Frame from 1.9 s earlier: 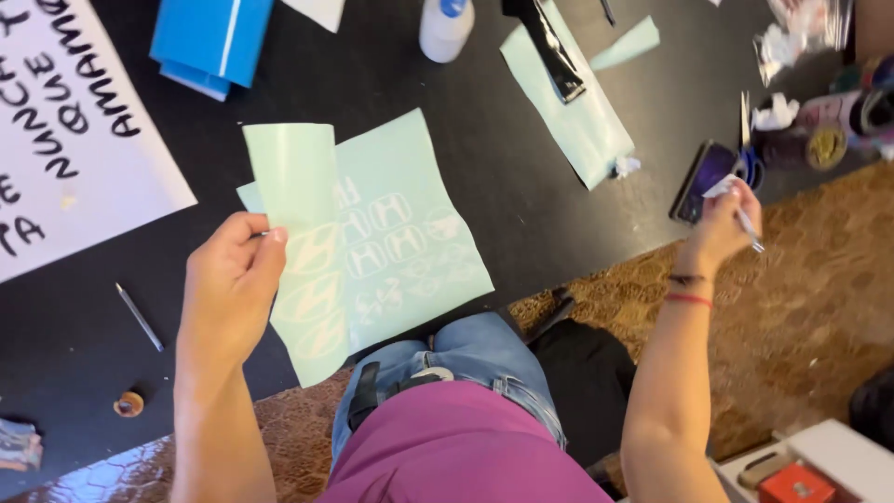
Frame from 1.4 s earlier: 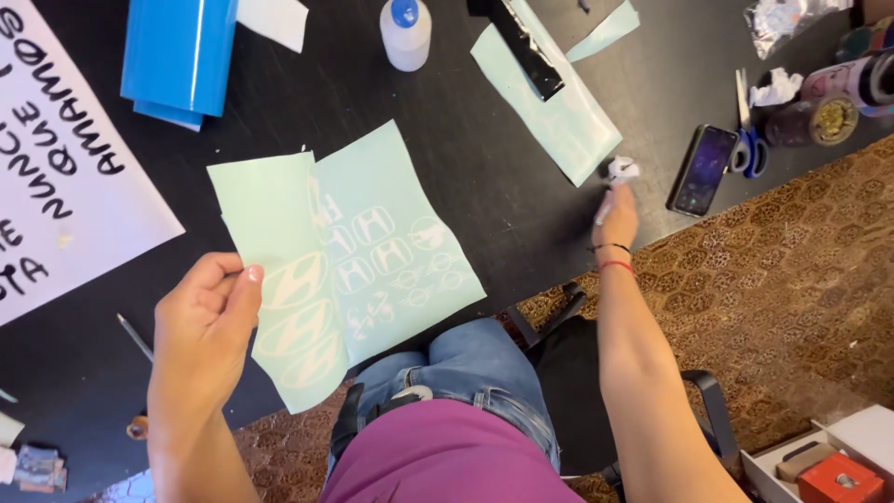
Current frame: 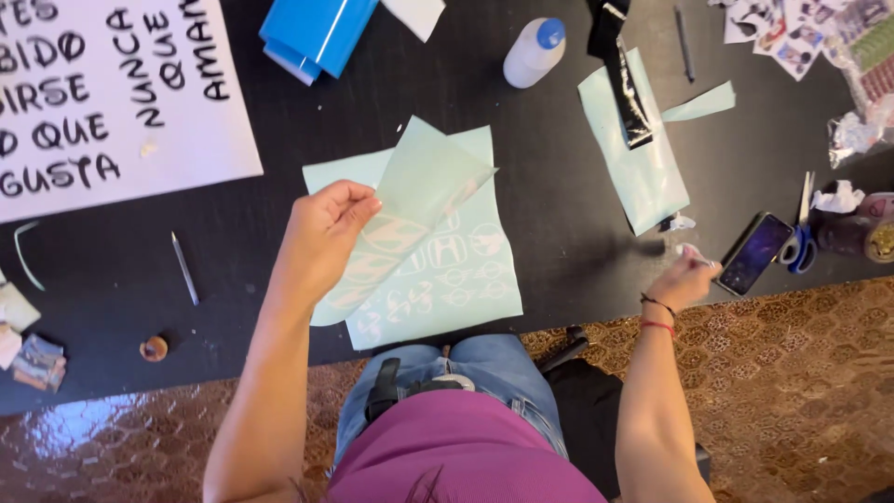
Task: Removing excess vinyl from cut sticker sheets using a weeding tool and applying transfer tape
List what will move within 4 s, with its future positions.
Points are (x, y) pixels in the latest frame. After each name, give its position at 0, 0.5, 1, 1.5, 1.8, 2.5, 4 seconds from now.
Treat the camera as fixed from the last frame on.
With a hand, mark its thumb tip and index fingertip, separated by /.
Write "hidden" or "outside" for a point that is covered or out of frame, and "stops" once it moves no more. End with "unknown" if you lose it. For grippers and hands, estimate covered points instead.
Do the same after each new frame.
small mint sheet with Hyundai logos: (402, 217) (402, 213) (415, 215) (420, 217) (426, 210) (515, 158) (405, 143)
silver craft knife: (705, 261) (763, 275) (725, 283) (713, 227) (627, 238) (580, 188) (482, 135)
crumpled white vinyl scrap: (687, 251) (713, 234) (699, 231) (676, 229) (686, 234) stops
left hand: (374, 201)/(380, 204) (388, 184)/(391, 186) (395, 189)/(401, 194) (398, 193)/(405, 198) (413, 192)/(407, 202) (421, 202)/(416, 191) (393, 202)/(366, 164)
right hand: (686, 244)/(694, 255) (750, 252)/(751, 254) (731, 266)/(723, 258) (683, 223)/(664, 235) (658, 223)/(630, 213) (558, 180)/(564, 181) (459, 147)/(468, 133)

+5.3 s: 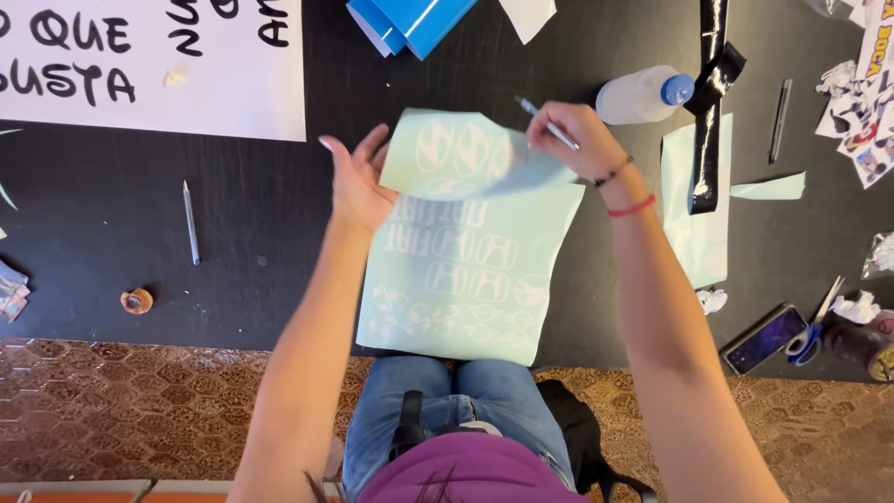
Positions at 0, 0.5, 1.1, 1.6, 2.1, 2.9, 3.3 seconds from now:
silver craft knife: (548, 124) (532, 150) (521, 178) (667, 291) (706, 319) (783, 289) (696, 269)
narrow mint sheet with white circles: (696, 210) (696, 210) (696, 210) (696, 210) (696, 210) (731, 207) (731, 196)
left hand: (329, 133)/(385, 129) (398, 143)/(391, 130) (420, 215)/(413, 176) (425, 217)/(413, 172) (405, 264)/(391, 232) (412, 310)/(400, 284) (368, 329)/(354, 312)
right hand: (529, 142)/(530, 136) (508, 169)/(520, 150) (500, 195)/(508, 181) (661, 269)/(676, 275) (671, 269)/(701, 302) (741, 259)/(778, 277) (661, 271)/(685, 263)

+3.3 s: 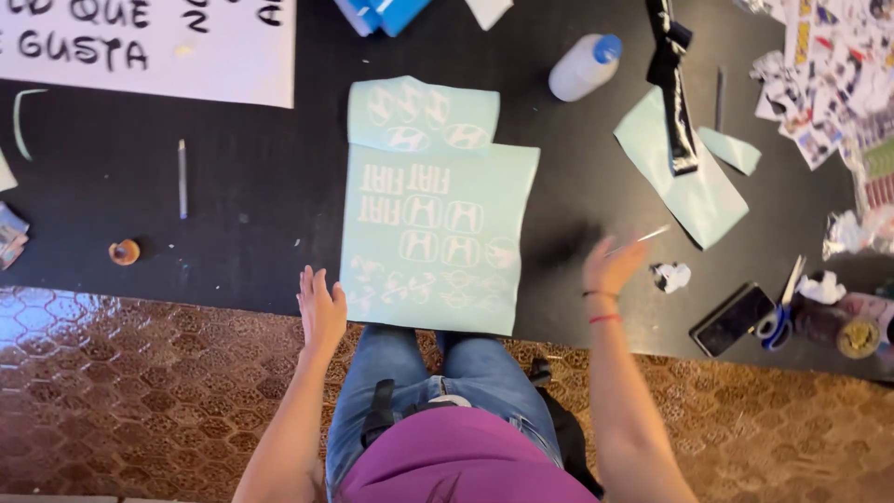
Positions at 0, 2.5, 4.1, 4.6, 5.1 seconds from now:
silver craft knife: (648, 235) (586, 261) stops
cream transfer tape roll: hidden (372, 282) (87, 203) (75, 211) (59, 221)
strip of translucent transfer tape: hidden (296, 310) (0, 330) (3, 332) (372, 238)
left hand: (334, 286)/(323, 270) (136, 238)/(91, 266) unknown
right hand: (616, 237)/(638, 229) (565, 326)/(561, 319) (129, 302)/(124, 297) (121, 306)/(117, 301) (387, 282)/(395, 286)

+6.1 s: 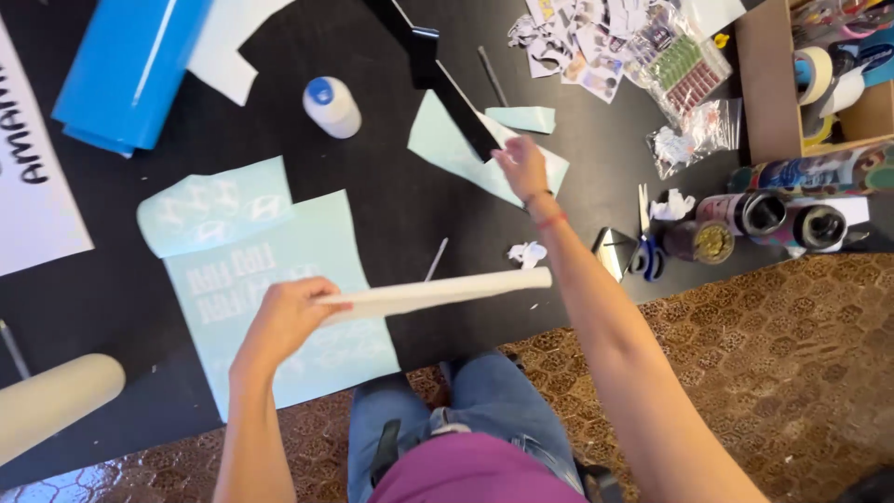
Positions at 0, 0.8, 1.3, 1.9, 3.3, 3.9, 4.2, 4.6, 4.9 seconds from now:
strip of translucent transfer tape: (433, 292) (479, 194) (516, 175) (508, 170) (509, 175) (519, 177) stops
glossy black vinyl strip: (436, 77) (591, 58) stops
left hand: (343, 313)/(343, 307) (411, 194)/(401, 205) (480, 142)/(452, 141) (456, 129)/(439, 136) (459, 131)/(443, 141) (468, 137)/(454, 146) stops
right hand: (491, 154)/(505, 143) (566, 101)/(563, 98) (566, 179)/(571, 195) (553, 180)/(573, 196) (561, 186)/(579, 198) (572, 185)/(591, 198) stops

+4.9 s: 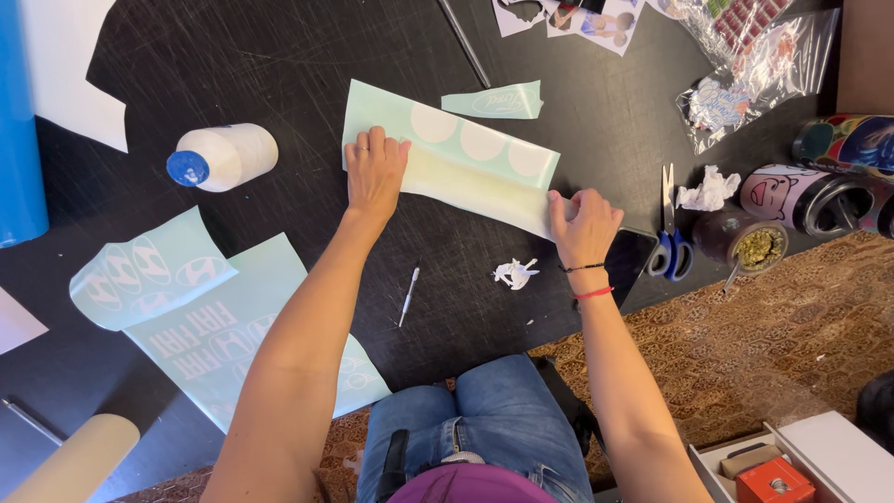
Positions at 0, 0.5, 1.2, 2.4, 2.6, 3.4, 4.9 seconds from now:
strip of translucent transfer tape: (482, 190) (478, 191) (478, 223) (468, 220) (467, 220) (471, 221) (476, 217)
narrow mint sheet with white circles: (451, 151) (450, 152) (410, 202) (405, 212) (405, 213) (408, 215) (407, 205)
left hand: (408, 141)/(390, 158) (404, 142)/(389, 161) (371, 203)/(367, 224) (400, 269)/(399, 235) (396, 268)/(398, 233) (374, 246)/(374, 241) (390, 233)/(392, 230)
right hand: (552, 193)/(574, 205) (546, 194)/(568, 205) (392, 249)/(387, 217) (494, 242)/(495, 213) (471, 245)/(474, 218) (407, 244)/(408, 229) (405, 224)/(410, 222)

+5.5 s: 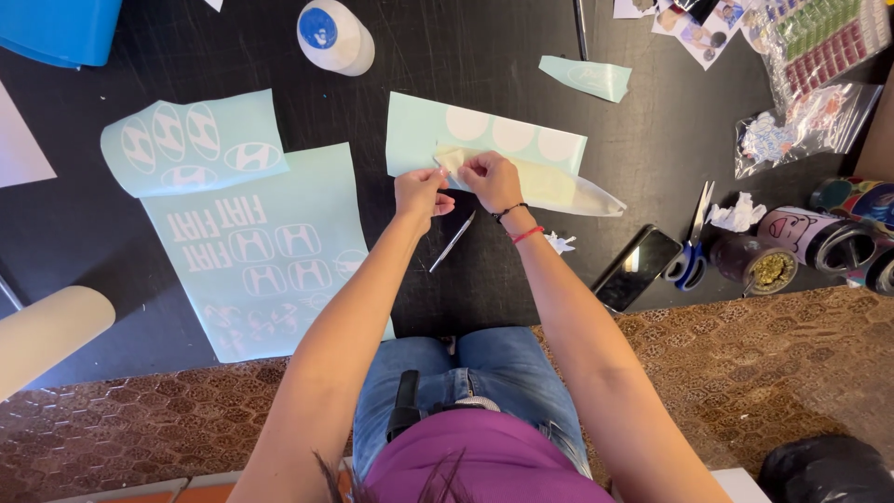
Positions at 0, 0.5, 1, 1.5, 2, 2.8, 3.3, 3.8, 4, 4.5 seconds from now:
left hand: (442, 171)/(443, 176) (446, 168)/(445, 176) (441, 174)/(444, 183) (429, 202)/(429, 207) (436, 194)/(438, 195) (451, 141)/(448, 138) (462, 134)/(457, 130) (463, 138)/(467, 132) stops
right hand: (461, 172)/(465, 172) (462, 172)/(465, 172) (459, 174)/(462, 173) (459, 173)/(462, 172) (465, 169)/(467, 170) (466, 169)/(468, 169) (474, 159)/(473, 159) (470, 151)/(475, 156) (471, 149)/(475, 154) (456, 237)/(469, 242)

